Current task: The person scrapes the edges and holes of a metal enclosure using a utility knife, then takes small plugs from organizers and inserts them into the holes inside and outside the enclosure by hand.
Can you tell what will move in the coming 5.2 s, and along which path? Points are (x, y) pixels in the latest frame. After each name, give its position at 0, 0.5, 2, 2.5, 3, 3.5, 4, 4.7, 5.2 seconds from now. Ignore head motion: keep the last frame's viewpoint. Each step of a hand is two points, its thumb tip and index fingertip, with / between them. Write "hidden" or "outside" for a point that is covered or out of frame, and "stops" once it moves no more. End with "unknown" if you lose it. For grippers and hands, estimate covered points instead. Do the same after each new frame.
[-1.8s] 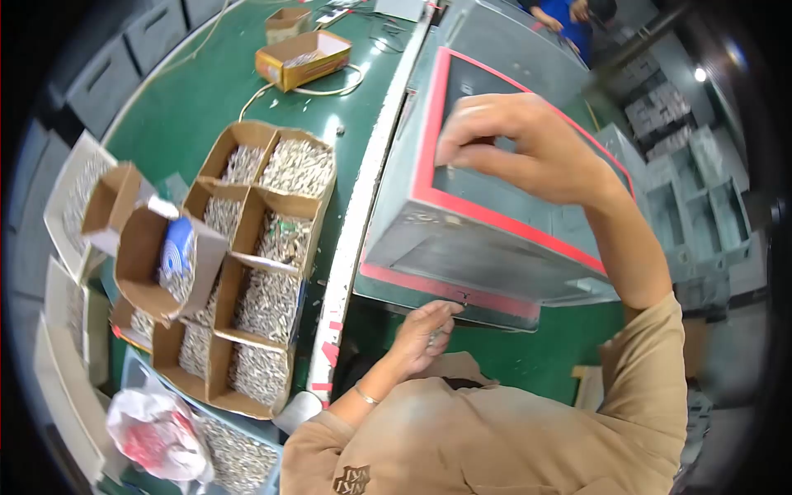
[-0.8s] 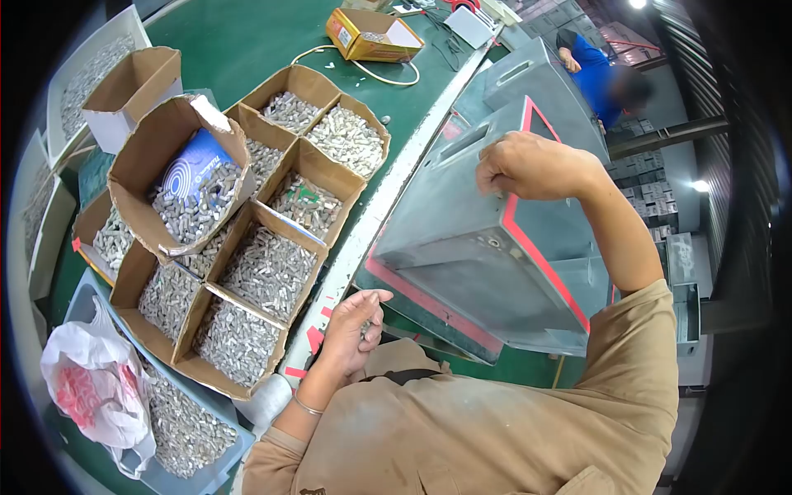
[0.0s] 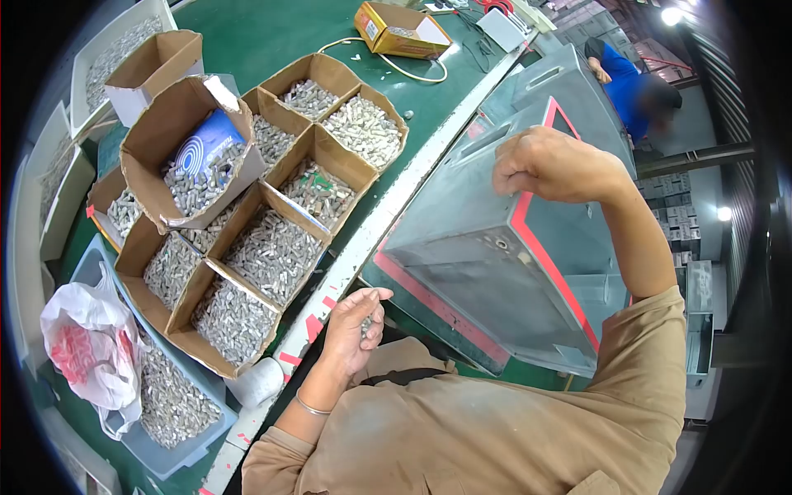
handful of small off-white plugs: (366, 327) (355, 318) (367, 305) (367, 313) (352, 320) (328, 309) (312, 295) (339, 315) (361, 340)
left hand: (373, 293)/(387, 296) (350, 296)/(375, 282) (368, 272)/(381, 270) (367, 281)/(380, 280) (349, 287)/(363, 285) (317, 282)/(329, 281) (293, 273)/(316, 253) (343, 298)/(361, 298) (373, 316)/(386, 317)
right hand: (512, 188)/(514, 185) (511, 201)/(518, 183) (506, 205)/(508, 204) (501, 208)/(509, 197) (504, 212)/(514, 193) (497, 211)/(495, 188) (329, 322)/(325, 300) (348, 325)/(344, 315) (378, 347)/(371, 334)

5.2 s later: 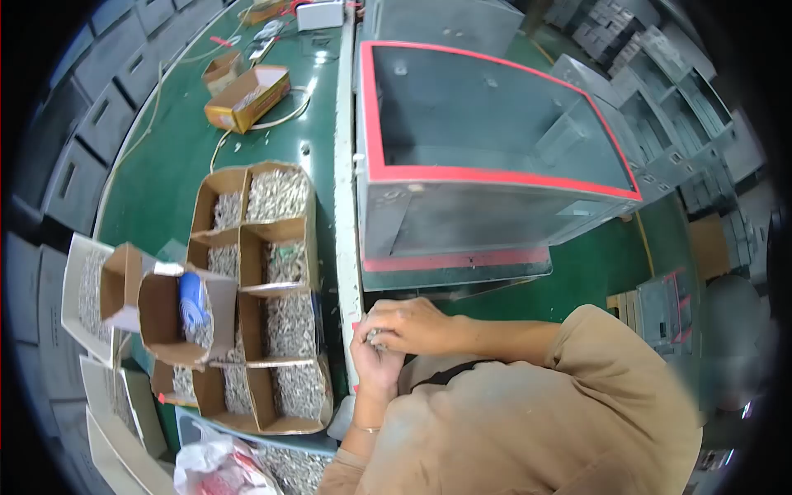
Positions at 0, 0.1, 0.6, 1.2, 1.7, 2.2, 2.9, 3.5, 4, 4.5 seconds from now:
handful of small off-white plugs: (375, 339) (375, 337) (327, 342) (289, 297) (275, 363) (273, 423) hidden hidden hidden hidden
handful of small gray plugs: hidden hidden hidden hidden hidden hidden hidden hidden (269, 320) (307, 261)
left hand: (371, 316)/(379, 310) (361, 319)/(373, 310) (307, 328)/(317, 310) (269, 288)/(277, 276) (248, 368)/(255, 339) (251, 424)/(254, 407) (274, 354)/(271, 343) (306, 308)/(298, 311) (250, 308)/(255, 304) (278, 232)/(277, 229)
right hand: (381, 337)/(369, 332) (382, 336)/(368, 328) (412, 279)/(400, 278) (503, 160)/(500, 157) (487, 162)/(478, 159) (476, 161)/(466, 157) (466, 165)/(461, 161) (498, 172)/(494, 167) (537, 97)/(532, 93) (456, 99)/(446, 101)

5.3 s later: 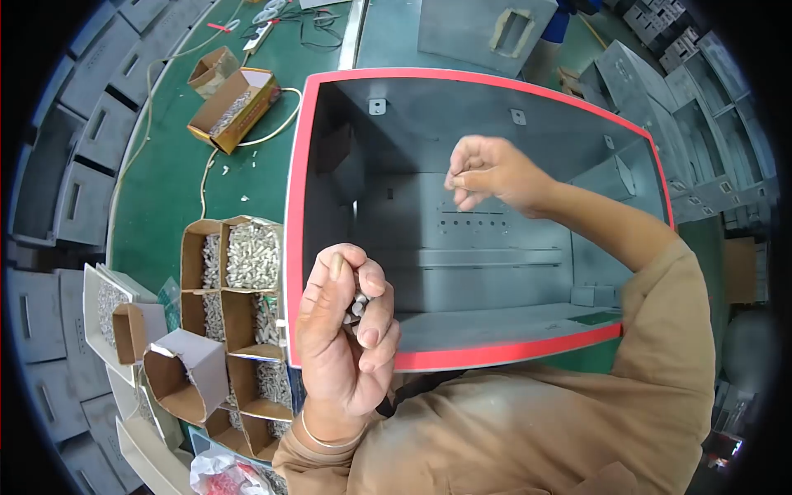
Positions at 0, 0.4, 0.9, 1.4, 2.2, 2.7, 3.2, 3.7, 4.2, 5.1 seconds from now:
handful of small gray plugs: (356, 307) (366, 288) (364, 283) (364, 286) (356, 279) (357, 284) (375, 298) (352, 286) (356, 282) (358, 283)
small gray plug: hidden hidden hidden hidden hidden hidden (374, 272) (431, 215) hidden hidden
left hand: (323, 268)/(355, 253) (342, 257)/(363, 250) (341, 258)/(371, 249) (350, 264)/(382, 242) (324, 260)/(356, 263) (327, 261)/(363, 244) (346, 247)/(371, 220) (313, 259)/(354, 226) (335, 264)/(367, 221) (330, 262)/(370, 228)
right hand: (456, 178)/(458, 176) (457, 191)/(452, 193) (456, 197)/(449, 198) (452, 197)/(448, 199) (440, 201)/(450, 201) (439, 201)/(448, 198) (393, 271)/(388, 250) (435, 209)/(432, 209) (448, 227)/(447, 225) (443, 228)/(449, 225)

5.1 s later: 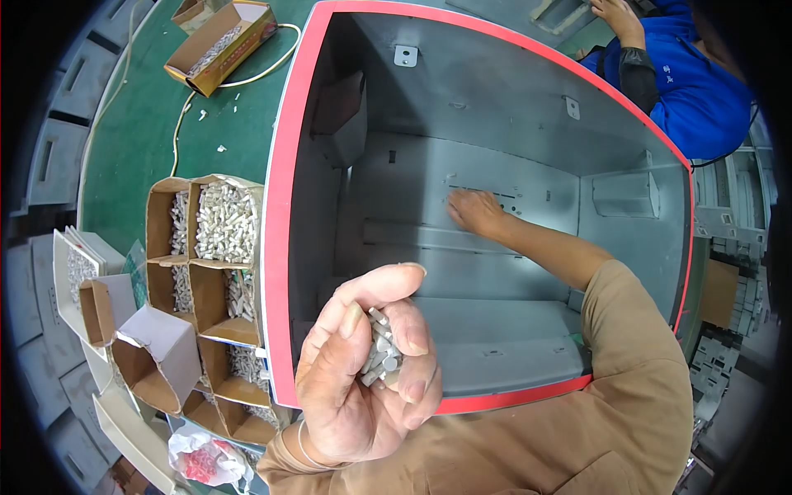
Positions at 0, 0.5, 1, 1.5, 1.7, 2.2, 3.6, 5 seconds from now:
handful of small gray plugs: (381, 350) (395, 352) (387, 360) (422, 386) (406, 382) (414, 379) (405, 374) (423, 377)
small gray plug: hidden hidden hidden (447, 337) (514, 152) (519, 186) hidden (519, 189)
left hand: (337, 312)/(401, 261) (352, 315)/(409, 245) (339, 313)/(404, 245) (408, 346)/(423, 243) (372, 325)/(434, 311) (385, 322)/(434, 347) (369, 316)/(423, 244) (392, 328)/(439, 338)
right hand: (450, 206)/(456, 203) (447, 208)/(454, 201) (426, 186)/(435, 198) (456, 315)/(447, 305) (521, 151)/(514, 148) (520, 186)/(521, 185) (459, 277)/(456, 267) (526, 217)/(525, 214)

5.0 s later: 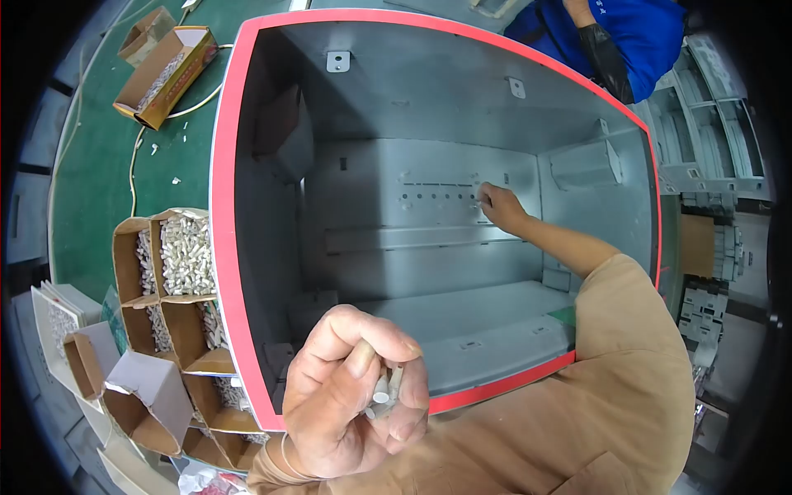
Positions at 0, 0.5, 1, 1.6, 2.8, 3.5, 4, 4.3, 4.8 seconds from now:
handful of small gray plugs: (385, 390) (386, 389) (384, 391) (383, 389) (375, 384) (387, 405) (399, 388) (437, 386) (436, 369)
small gray plug: hidden hidden hidden hidden hidden hidden (620, 131) (608, 130) (605, 125)
left hand: (345, 345)/(394, 348) (349, 349)/(397, 346) (346, 350)/(394, 347) (346, 354)/(398, 348) (329, 359)/(385, 353) (343, 355)/(378, 353) (371, 343)/(414, 348) (413, 351)/(452, 339) (413, 348)/(442, 327)
right hand: (486, 203)/(484, 200) (480, 204)/(481, 201) (480, 205)/(476, 200) (481, 205)/(476, 199) (470, 200)/(482, 201) (444, 401)/(438, 374) (627, 136)/(623, 132) (616, 134)/(614, 131) (607, 129)/(613, 132)

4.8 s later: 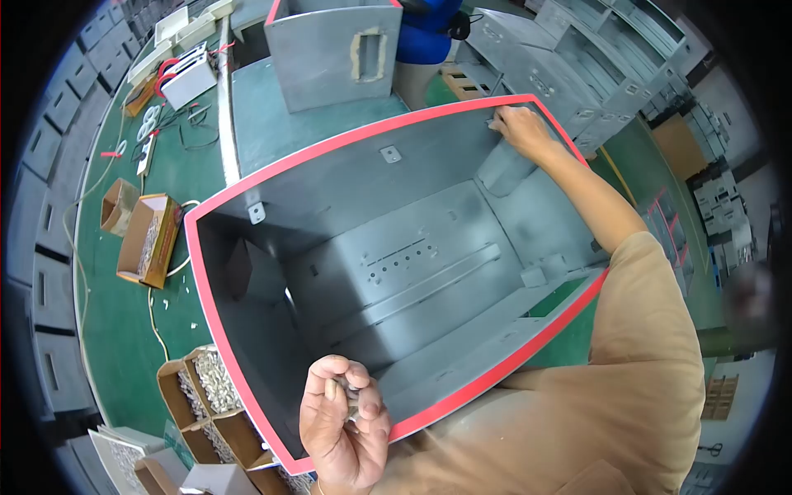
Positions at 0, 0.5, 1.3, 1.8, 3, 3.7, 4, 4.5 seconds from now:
handful of small gray plugs: (348, 395) (343, 410) (350, 402) (352, 413) (346, 416) (346, 422) (343, 421) (339, 417)
left hand: (326, 385)/(343, 369) (298, 386)/(345, 349) (299, 376)/(345, 348) (327, 386)/(348, 354) (327, 393)/(339, 370) (315, 392)/(353, 367) (304, 390)/(344, 356) (314, 396)/(330, 345)
right hand: (495, 125)/(504, 123) (441, 191)/(457, 179) (361, 388)/(361, 375) (395, 155)/(392, 151) (400, 150)/(398, 146) (387, 157)/(396, 150) stops

